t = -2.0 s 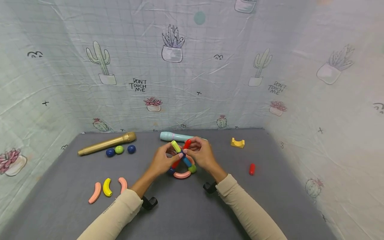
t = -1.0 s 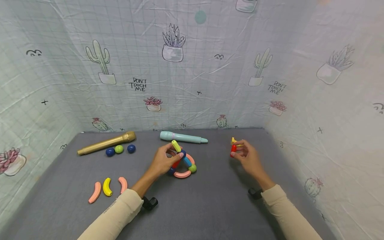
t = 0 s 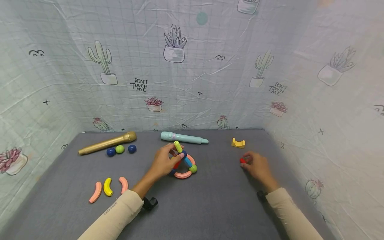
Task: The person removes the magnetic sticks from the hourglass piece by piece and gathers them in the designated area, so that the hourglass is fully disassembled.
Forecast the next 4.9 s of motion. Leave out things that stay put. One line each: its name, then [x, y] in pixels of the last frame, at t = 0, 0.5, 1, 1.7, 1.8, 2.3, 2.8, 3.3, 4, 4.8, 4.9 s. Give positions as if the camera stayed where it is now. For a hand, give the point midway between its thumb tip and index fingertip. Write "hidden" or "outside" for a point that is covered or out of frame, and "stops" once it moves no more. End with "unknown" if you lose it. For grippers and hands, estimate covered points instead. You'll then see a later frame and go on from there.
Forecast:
lime straight magnetic stick: [178, 147] [183, 148] [184, 148] [187, 146] [187, 146] [192, 144] [214, 155] [236, 164] stops
right hand: [242, 161] [224, 152] [192, 146] [186, 141] [187, 141] [193, 140] [213, 149] [232, 158] [204, 151] [179, 157] [179, 157]

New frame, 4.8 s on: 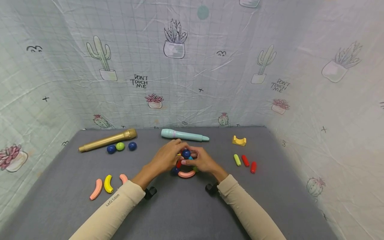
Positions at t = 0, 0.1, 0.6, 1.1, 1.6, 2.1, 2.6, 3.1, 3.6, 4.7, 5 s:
dark blue magnetic ball: [186, 154] [186, 154] [186, 149] [153, 146] [126, 151] stops
light blue straight magnetic stick: [191, 159] [191, 159] [191, 158] [192, 158] [192, 158] [193, 159] [194, 160] [194, 161] [202, 155] [228, 159] [236, 160]
left hand: [185, 155] [185, 155] [185, 150] [153, 147] [125, 153] [124, 152] [157, 160] [178, 168] stops
right hand: [179, 155] [179, 155] [180, 158] [180, 158] [181, 158] [184, 158] [191, 160] [192, 165] [199, 159] [207, 155] [186, 155]

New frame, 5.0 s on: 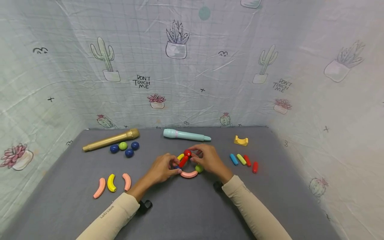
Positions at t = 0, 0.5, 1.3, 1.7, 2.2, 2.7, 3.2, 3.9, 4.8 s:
red straight magnetic stick: [188, 153] [188, 151] [222, 154] [231, 156] [235, 159] stops
red straight magnetic stick: [184, 161] [184, 161] [184, 161] [184, 161] [184, 161] [182, 164] [194, 156] [230, 159] [232, 159]
right hand: [188, 155] [186, 153] [219, 154] [227, 155] [189, 156] [180, 160] [194, 153] [226, 154] [183, 174]

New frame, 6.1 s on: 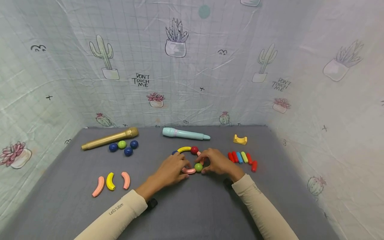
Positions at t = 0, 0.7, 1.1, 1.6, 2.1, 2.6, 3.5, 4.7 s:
pink curved magnetic stick: [188, 171] [174, 171] [144, 174] [128, 180] [125, 184] stops
green magnetic ball: [199, 167] [195, 169] [196, 170] [191, 171] [184, 172] [178, 169] [143, 145] [140, 142]
pink curved magnetic stick: [200, 155] [203, 162] [203, 162] [201, 166] [196, 173] [190, 173] [185, 175] [183, 174]
red magnetic ball: [194, 150] [200, 152] [200, 152] [202, 156] [202, 162] [199, 165] [197, 170] [192, 170]
yellow curved magnetic stick: [184, 149] [191, 147] [191, 147] [194, 148] [197, 152] [198, 153] [199, 156] [198, 166]
dark blue magnetic ball: [175, 153] [181, 150] [181, 149] [185, 148] [189, 149] [193, 150] [196, 152] [196, 153]
left hand: [188, 172] [175, 171] [146, 173] [130, 180] [169, 172] [182, 172] [145, 147] [185, 174]
right hand: [197, 169] [195, 167] [200, 160] [199, 162] [197, 166] [195, 168] [195, 172] [190, 172]

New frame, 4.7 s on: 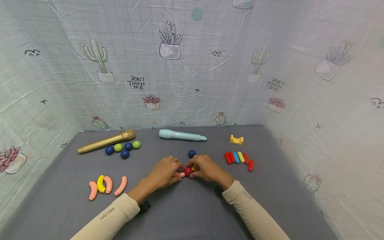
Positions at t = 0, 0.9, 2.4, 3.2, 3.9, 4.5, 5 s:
pink curved magnetic stick: [179, 175] [162, 175] [105, 190] stops
red magnetic ball: [188, 171] [187, 171] [174, 170] [163, 166] [116, 154] stops
yellow curved magnetic stick: [194, 167] [195, 164] [186, 172] [180, 174] [180, 174] [180, 174] [176, 175]
dark blue magnetic ball: [192, 154] [193, 154] [194, 164] [192, 167] [191, 168] [191, 169] [188, 169]
left hand: [181, 175] [166, 175] [166, 172] [166, 168] [119, 155] [117, 155] [159, 169]

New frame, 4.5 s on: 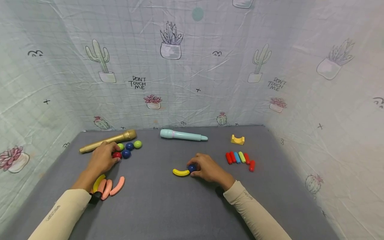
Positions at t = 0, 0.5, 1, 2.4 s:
yellow curved magnetic stick: [181, 173] [177, 175] [179, 177] [129, 186]
dark blue magnetic ball: [192, 169] [189, 168] [187, 170] [146, 154]
left hand: [118, 155] [160, 169] [178, 178] [131, 188]
right hand: [187, 171] [186, 171] [184, 172] [143, 155]

